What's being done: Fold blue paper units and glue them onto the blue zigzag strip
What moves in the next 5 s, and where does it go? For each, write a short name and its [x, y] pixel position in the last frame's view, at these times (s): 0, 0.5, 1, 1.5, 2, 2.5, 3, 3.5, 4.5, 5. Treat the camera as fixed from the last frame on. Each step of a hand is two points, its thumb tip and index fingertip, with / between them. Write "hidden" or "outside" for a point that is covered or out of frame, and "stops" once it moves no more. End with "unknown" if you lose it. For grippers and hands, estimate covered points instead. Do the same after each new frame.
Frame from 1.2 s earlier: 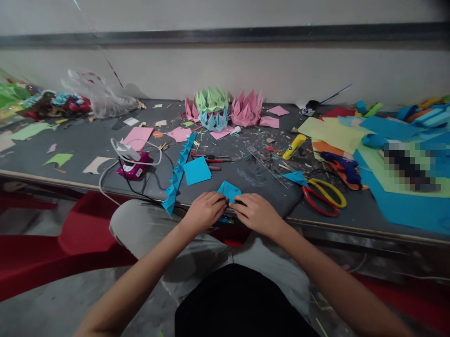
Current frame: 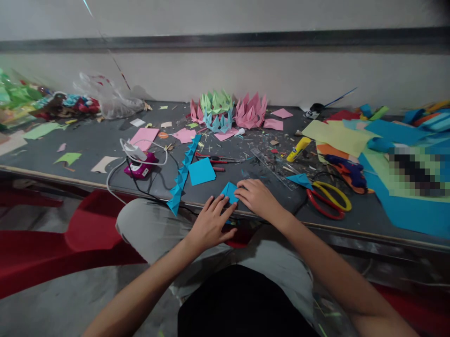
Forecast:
left hand: [235, 229]/[236, 204] [236, 226]/[237, 204] [227, 202]/[228, 198] [226, 194]/[222, 189] [225, 198]/[220, 193] [225, 195]/[224, 193] [228, 198]/[227, 189] [224, 199]/[223, 198] [220, 202]/[229, 199] [219, 213]/[231, 200]
right hand: [237, 196]/[235, 195] [241, 204]/[237, 200] [243, 192]/[239, 191] [236, 188]/[233, 188] [233, 193]/[232, 186] [233, 196]/[234, 190] [233, 196]/[236, 195] [238, 199]/[237, 194] [243, 203]/[233, 200] [246, 205]/[231, 201]

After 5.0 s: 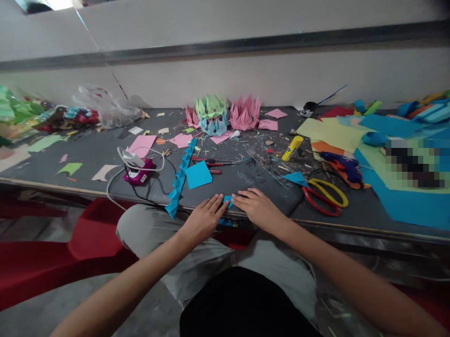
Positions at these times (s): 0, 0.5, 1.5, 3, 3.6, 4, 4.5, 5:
folded blue paper unit: [228, 200] [226, 201] [226, 205] [226, 203] [226, 204] [231, 206] [239, 198] [241, 199]
left hand: [216, 215]/[228, 202] [219, 216]/[228, 203] [218, 216]/[225, 206] [217, 216]/[225, 204] [218, 216]/[226, 204] [225, 208]/[229, 206] [234, 199]/[235, 196] [234, 200]/[236, 197]
right hand: [242, 206]/[228, 203] [235, 211]/[228, 199] [235, 210]/[229, 202] [235, 210]/[228, 202] [235, 210]/[228, 202] [237, 207]/[232, 206] [241, 197]/[240, 194] [242, 196]/[239, 195]

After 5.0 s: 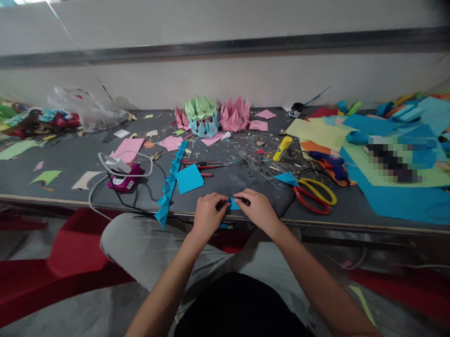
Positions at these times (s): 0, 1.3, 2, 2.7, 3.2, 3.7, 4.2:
left hand: [228, 204]/[229, 201] [228, 204]/[230, 201] [226, 202]/[226, 201] [226, 201]/[230, 202] [226, 206]/[230, 205] [225, 208]/[232, 208] [223, 215]/[232, 205]
right hand: [236, 199]/[232, 198] [243, 190]/[236, 183] [236, 200]/[237, 202] [239, 202]/[235, 204] [240, 206]/[232, 209] [240, 208]/[233, 208] [243, 211]/[234, 209]

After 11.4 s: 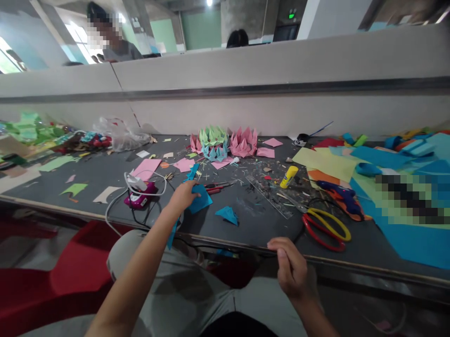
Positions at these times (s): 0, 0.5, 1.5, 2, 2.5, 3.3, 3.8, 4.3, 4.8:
blue paper square: [200, 197] [210, 194] [258, 231] [258, 232] stops
left hand: [198, 195]/[199, 184] [209, 187]/[209, 183] [245, 226]/[250, 226] [243, 229]/[250, 229] [243, 231]/[249, 231] [243, 233]/[248, 233] [243, 234]/[247, 234] [243, 239]/[252, 235] [233, 231]/[244, 227]
right hand: [280, 249]/[269, 250] [269, 235]/[266, 232] [274, 229]/[261, 228] [273, 233]/[260, 233] [271, 238]/[258, 236] [272, 239]/[258, 239] [271, 240]/[258, 240] [275, 243]/[258, 241] [284, 244]/[270, 239]

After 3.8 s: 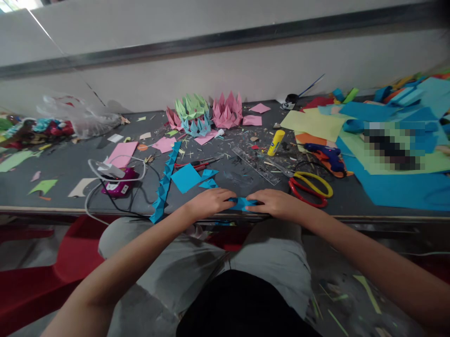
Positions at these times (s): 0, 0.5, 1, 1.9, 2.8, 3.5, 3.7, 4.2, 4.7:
blue paper square: [243, 203] [244, 204] [243, 204] [240, 199] [218, 173] [219, 176] stops
red and yellow scissors: [300, 183] [300, 183] [300, 183] [295, 181] [252, 229] [249, 229] stops
left hand: [230, 207]/[234, 206] [230, 212]/[239, 207] [220, 206]/[230, 200] [243, 196]/[243, 195] [228, 187]/[216, 159] [228, 190]/[216, 163] [229, 191]/[217, 165] stops
right hand: [257, 208]/[245, 210] [261, 210]/[245, 211] [269, 210]/[256, 207] [298, 188]/[302, 181] [254, 245]/[237, 225] [248, 245]/[237, 226] [248, 243]/[238, 225] [242, 243]/[240, 229] [245, 225]/[240, 232]

